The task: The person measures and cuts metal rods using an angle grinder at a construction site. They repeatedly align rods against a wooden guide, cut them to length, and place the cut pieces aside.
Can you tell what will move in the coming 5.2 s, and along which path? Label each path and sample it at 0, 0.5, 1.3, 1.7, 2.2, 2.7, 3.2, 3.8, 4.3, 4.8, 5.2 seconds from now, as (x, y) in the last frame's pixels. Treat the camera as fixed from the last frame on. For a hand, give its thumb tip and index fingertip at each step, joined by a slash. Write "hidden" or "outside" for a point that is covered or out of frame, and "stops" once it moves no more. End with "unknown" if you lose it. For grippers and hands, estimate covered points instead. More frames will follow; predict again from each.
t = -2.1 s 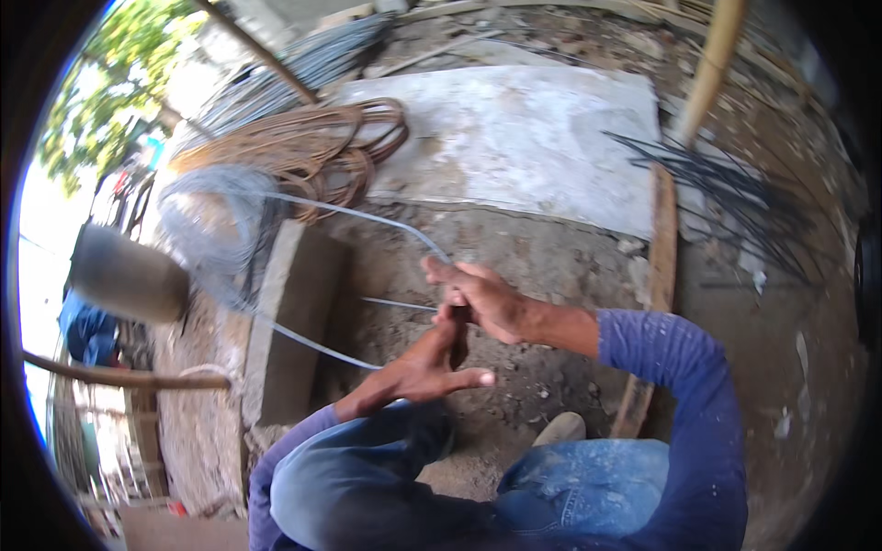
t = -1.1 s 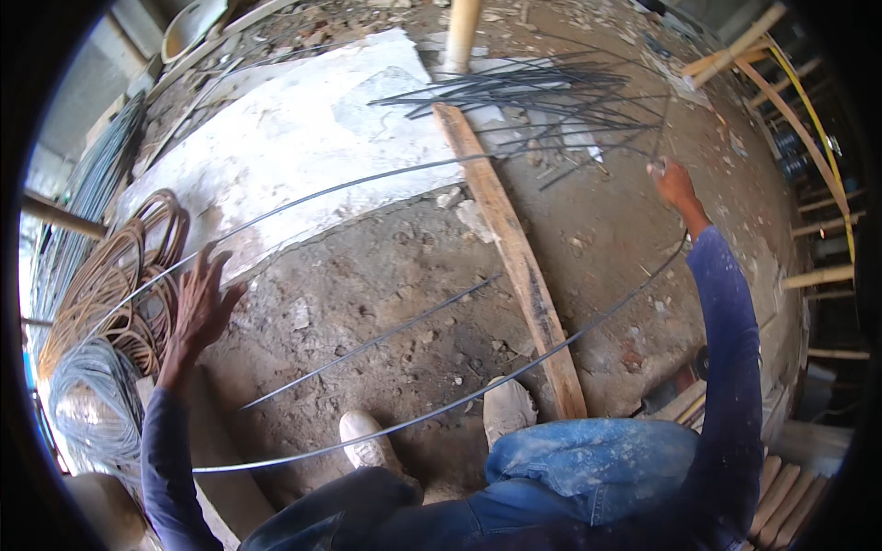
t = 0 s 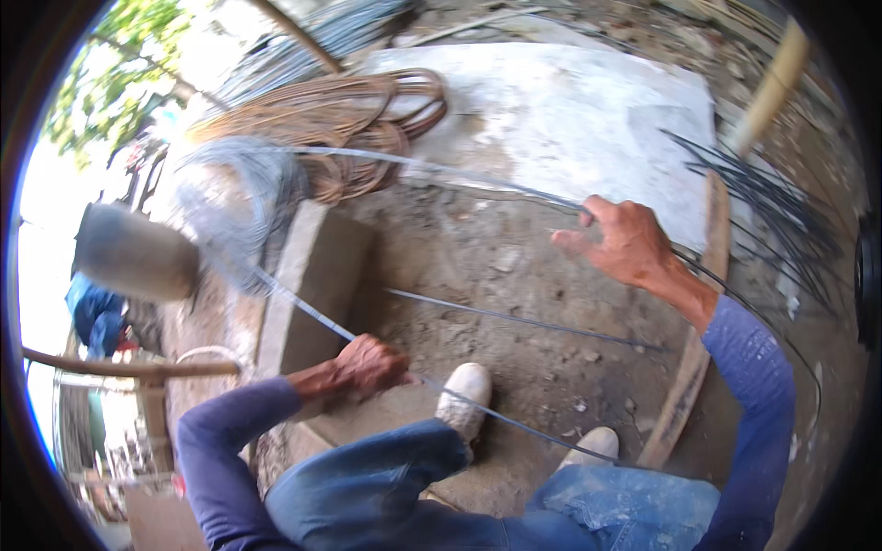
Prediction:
long U-bent steel rod: (531, 193) (755, 332) (720, 335) (697, 322) (704, 331) (719, 309) (751, 298) (700, 278) (551, 204) (520, 202) (611, 328)
left hand: (413, 385)/(388, 373) (504, 435)/(502, 422) (507, 226)/(482, 221) (508, 224)/(502, 214) (520, 234)/(498, 230) (517, 216)/(501, 214) (702, 270)/(668, 261) (701, 291)/(683, 274) (443, 316)/(432, 301) (340, 316)/(386, 292) (366, 277)/(421, 230)
right hand: (553, 244)/(589, 233) (665, 322)/(702, 309) (651, 322)/(671, 304) (579, 394)/(602, 370) (517, 446)/(530, 440) (534, 450)/(548, 436) (682, 478)/(704, 470) (718, 456)/(733, 425) (620, 251)/(630, 197) (569, 258)/(595, 237) (578, 394)/(609, 327)

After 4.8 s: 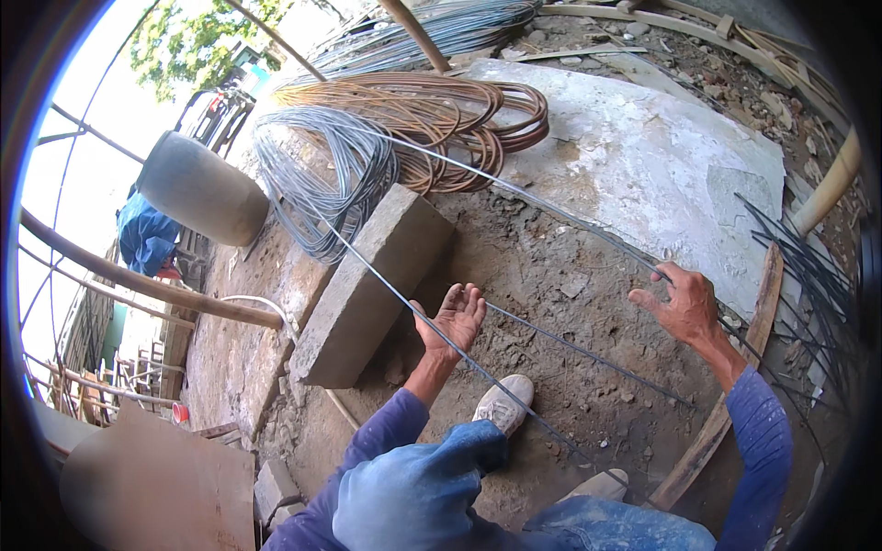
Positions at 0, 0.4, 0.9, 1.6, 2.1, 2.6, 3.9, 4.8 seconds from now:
long U-bent steel rod: (599, 234) (653, 371) (699, 407) (666, 380) (720, 465) (715, 459) (556, 330) (715, 484)
left hand: (403, 299)/(454, 288) (439, 269)/(502, 238) (443, 227)/(504, 215) (385, 245)/(439, 220) (546, 293)/(542, 326) (647, 386)/(660, 409) (534, 295)/(560, 337) (516, 301)/(543, 291)
right hand: (633, 296)/(658, 283) (612, 422)/(654, 368) (628, 405)/(644, 369) (777, 474)/(787, 459) unknown

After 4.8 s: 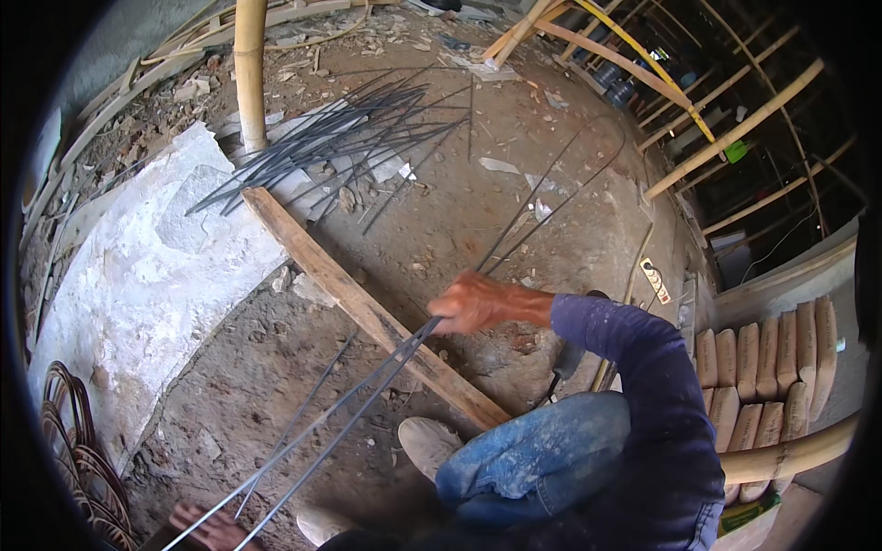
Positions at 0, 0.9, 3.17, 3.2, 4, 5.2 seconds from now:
long U-bent steel rod: (434, 324) (465, 318) (348, 355) (349, 355) (348, 456) (335, 325)
left hand: (215, 520)/(211, 482) (317, 459)/(330, 443) (359, 377)/(378, 360) (372, 378)/(385, 358) outside/(278, 532) (306, 528)/(337, 520)
right hand: (433, 335)/(449, 317) (364, 489)/(340, 448) (336, 411)/(294, 367) (320, 426)/(283, 386) (382, 536)/(361, 539) (345, 333)/(360, 319)

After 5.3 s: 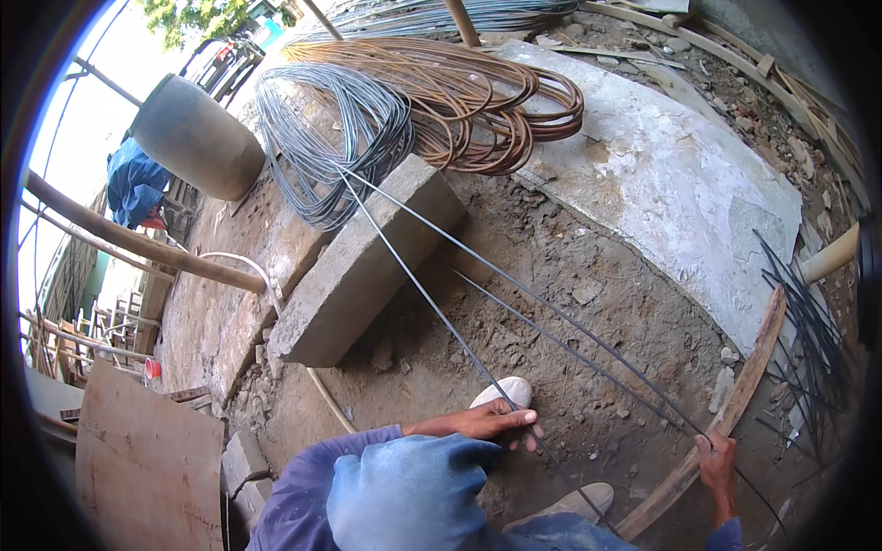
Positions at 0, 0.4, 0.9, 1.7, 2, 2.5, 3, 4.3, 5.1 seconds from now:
long U-bent steel rod: (682, 416) (685, 409) (660, 354) (694, 399) (697, 392) (703, 405) (710, 414) (710, 414) (699, 408)
short straight steel rod: (572, 351) (572, 351) (572, 351) (572, 351) (572, 351) (572, 351) (588, 364) (598, 359) (584, 297)
left hand: (535, 413)/(539, 437) (572, 441)/(578, 458) (584, 483)/(592, 484) (524, 382)/(547, 400) (530, 383)/(552, 399) (529, 404)/(532, 418) (516, 352)/(510, 342) (598, 372)/(614, 365) (608, 328)/(625, 327)
right hand: (700, 436)/(706, 444) (699, 428)/(716, 399) (660, 368)/(670, 379) (713, 420)/(719, 429) (716, 412)/(719, 418) (673, 443)/(687, 425) (631, 408)/(639, 397) (655, 408)/(659, 404) (663, 368)/(667, 362)

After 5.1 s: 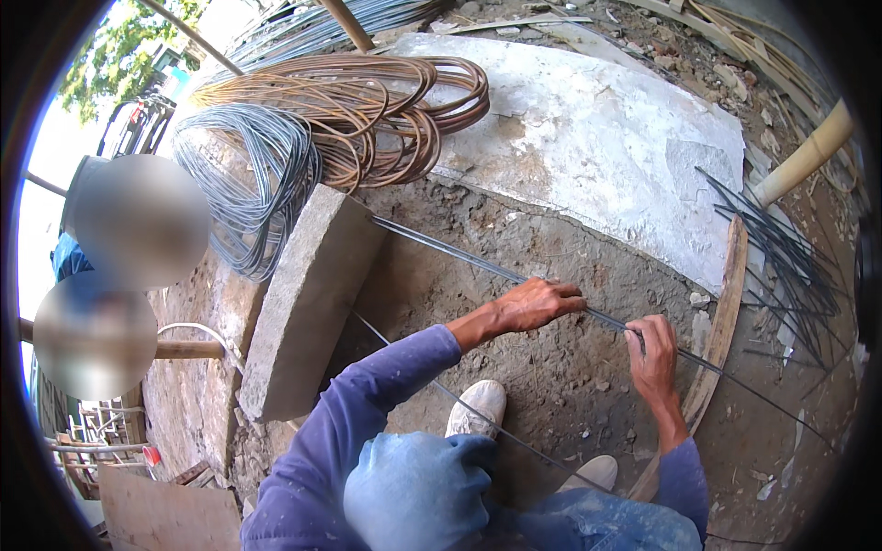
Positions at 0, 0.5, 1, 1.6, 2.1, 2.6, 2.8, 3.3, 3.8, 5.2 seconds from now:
long U-bent steel rod: (682, 353) (684, 354) (682, 354) (680, 360) (693, 363) (699, 357) (696, 352) stops
short straight steel rod: (531, 284) (529, 284) (529, 284) (562, 305) (561, 305) (566, 297) (581, 299) (588, 306) stops
left hand: (564, 308)/(581, 302) (564, 307)/(579, 300) (563, 307)/(579, 300) (566, 313)/(558, 304) (557, 309)/(548, 300) (571, 303)/(560, 297) (604, 303)/(590, 301) (604, 315)/(592, 308) (597, 310)/(583, 302) (600, 321)/(588, 308)
right hand: (631, 334)/(634, 328) (630, 330)/(636, 322) (635, 333)/(640, 330) (622, 334)/(625, 329) (602, 329)/(599, 317) (594, 322)/(596, 323) (595, 324)/(598, 323) (611, 324)/(633, 303) outside outside

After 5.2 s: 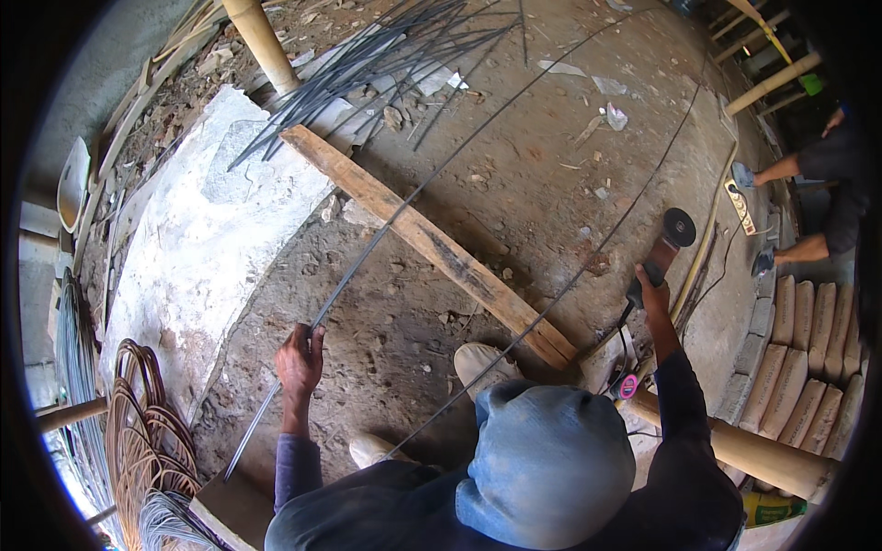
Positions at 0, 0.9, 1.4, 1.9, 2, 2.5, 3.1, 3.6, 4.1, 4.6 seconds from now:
short straight steel rod: (307, 335) (312, 334) (313, 333) (316, 357) stops
red and black angle grinder: (660, 258) (662, 255) (663, 254) (675, 238) (672, 225) (481, 219) (358, 339) (379, 335) (380, 329) (388, 329)
left hand: (320, 329)/(309, 335) (325, 328)/(312, 339) (327, 334)/(312, 335) (322, 335)/(299, 305) (322, 326)/(301, 295) (434, 313)/(423, 289) (410, 368)/(404, 334) (430, 366)/(412, 332) (425, 354)/(412, 328) (432, 358)/(418, 331)
right hand: (636, 265)/(641, 273) (636, 268)/(642, 274) (637, 266)/(638, 272) (652, 270)/(648, 271) (641, 261)/(629, 252) (476, 285)/(505, 240) (401, 317)/(402, 313) (408, 320)/(386, 327) (405, 312)/(389, 316) (414, 311)/(393, 312)

